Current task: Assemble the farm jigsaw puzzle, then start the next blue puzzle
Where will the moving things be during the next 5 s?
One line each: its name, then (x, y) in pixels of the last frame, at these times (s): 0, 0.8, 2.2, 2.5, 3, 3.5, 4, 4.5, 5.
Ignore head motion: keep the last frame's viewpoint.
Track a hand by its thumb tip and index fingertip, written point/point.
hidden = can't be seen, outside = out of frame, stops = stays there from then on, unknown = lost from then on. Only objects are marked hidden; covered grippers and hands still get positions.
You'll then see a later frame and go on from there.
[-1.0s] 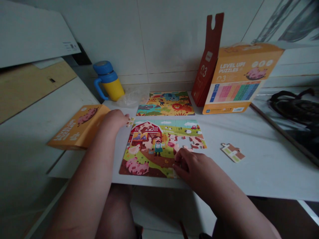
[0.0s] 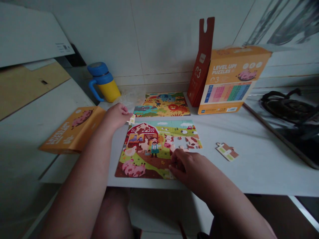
fence edge puzzle piece: (132, 120) (174, 152) (201, 157) (200, 160) (186, 171) stops
left hand: (133, 116)/(129, 113) (165, 141)/(166, 140) (159, 140)/(160, 138) (159, 140)/(160, 138) (159, 141)/(160, 138) (159, 141)/(160, 138) (160, 141)/(160, 139) (159, 140)/(159, 137) (152, 118)/(149, 118)
right hand: (174, 167)/(175, 166) (177, 151)/(176, 155) (202, 159)/(201, 154) (202, 158)/(202, 157) (190, 169)/(186, 167) (191, 179)/(185, 167) (189, 177)/(178, 165) (209, 154)/(208, 149) (220, 156)/(230, 152)

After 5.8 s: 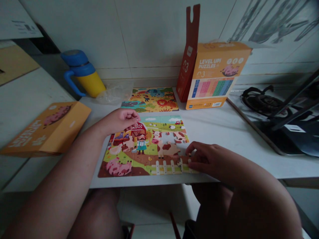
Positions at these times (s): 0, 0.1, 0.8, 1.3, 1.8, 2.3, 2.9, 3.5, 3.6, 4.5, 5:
left hand: (141, 122)/(139, 122) (142, 122)/(139, 122) (124, 110)/(121, 113) (131, 119)/(127, 119) (130, 120)/(127, 119) (130, 120)/(127, 120) (131, 120)/(128, 120) (131, 137)/(129, 126) (131, 140)/(130, 126) (134, 134)/(132, 124) (137, 127)/(137, 127)
right hand: (190, 164)/(187, 158) (191, 164)/(188, 159) (188, 164)/(188, 155) (188, 163)/(189, 156) (191, 173)/(184, 158) (192, 172)/(183, 161) (189, 170)/(183, 160) (188, 168)/(182, 162) (188, 168)/(182, 162) (176, 163)/(176, 159) (178, 161)/(178, 156)

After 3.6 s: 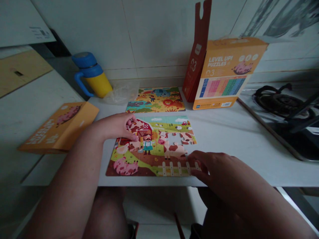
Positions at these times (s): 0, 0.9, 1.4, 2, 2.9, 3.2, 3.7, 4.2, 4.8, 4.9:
cow-spotted puzzle piece: (135, 125) (135, 125) (139, 125) (161, 141) (190, 139) (197, 139) (185, 138) (176, 139) stops
left hand: (137, 139)/(136, 126) (140, 134)/(138, 124) (144, 127)/(143, 127) (154, 146)/(159, 141) (149, 121)/(148, 120) (149, 122)/(148, 121) (149, 122)/(148, 122) stops
right hand: (195, 170)/(190, 164) (184, 165)/(183, 160) (186, 162)/(185, 157) (172, 146)/(167, 139) unknown

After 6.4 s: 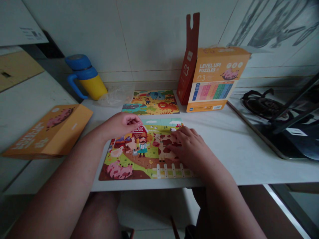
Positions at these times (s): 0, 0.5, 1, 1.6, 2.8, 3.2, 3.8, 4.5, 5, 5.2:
cow-spotted puzzle piece with yellow edge: (132, 145) (132, 145) (132, 145) (132, 145) (132, 145) (132, 143) (143, 137) (155, 139) (181, 139) (186, 148)
left hand: (143, 125)/(142, 127) (143, 126)/(142, 127) (143, 126)/(142, 128) (143, 127)/(142, 128) (135, 134)/(128, 131) (136, 146)/(132, 133) (144, 146)/(140, 137) (160, 147)/(151, 142) (157, 143)/(155, 142) (149, 138)/(147, 138)
right hand: (170, 146)/(171, 137) (176, 136)/(177, 126) (179, 138)/(179, 137) (178, 140)/(173, 134) (172, 142)/(167, 140) (176, 143)/(170, 140) (174, 142)/(169, 140) (167, 146)/(164, 140) (182, 142)/(177, 140) (193, 148)/(188, 148)

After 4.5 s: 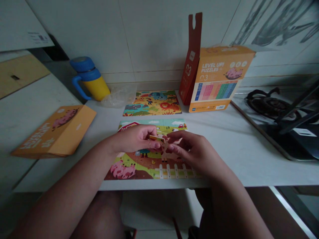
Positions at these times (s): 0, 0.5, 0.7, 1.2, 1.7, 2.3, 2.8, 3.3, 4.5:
cow-spotted puzzle piece with yellow edge: (158, 139) (184, 139) (189, 149) (186, 145) (192, 144) (195, 143) (198, 141) (194, 143) (189, 149)
left hand: (163, 147)/(153, 142) (159, 143)/(157, 142) (152, 138)/(149, 138) stops
right hand: (169, 146)/(167, 141) (184, 142)/(180, 140) (196, 148)/(191, 148) (191, 148)/(190, 149) (197, 148)/(198, 145) (196, 148)/(194, 143) (198, 144)/(199, 147) (195, 146)/(191, 139) (189, 151)/(189, 148)

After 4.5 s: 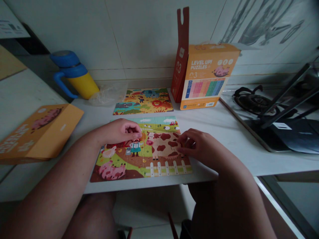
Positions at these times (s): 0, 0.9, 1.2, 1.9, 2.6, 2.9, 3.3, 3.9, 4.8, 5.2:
left hand: (142, 138)/(140, 139) (141, 137)/(140, 138) (134, 121)/(130, 126) (114, 113)/(114, 117) (115, 114)/(110, 122) stops

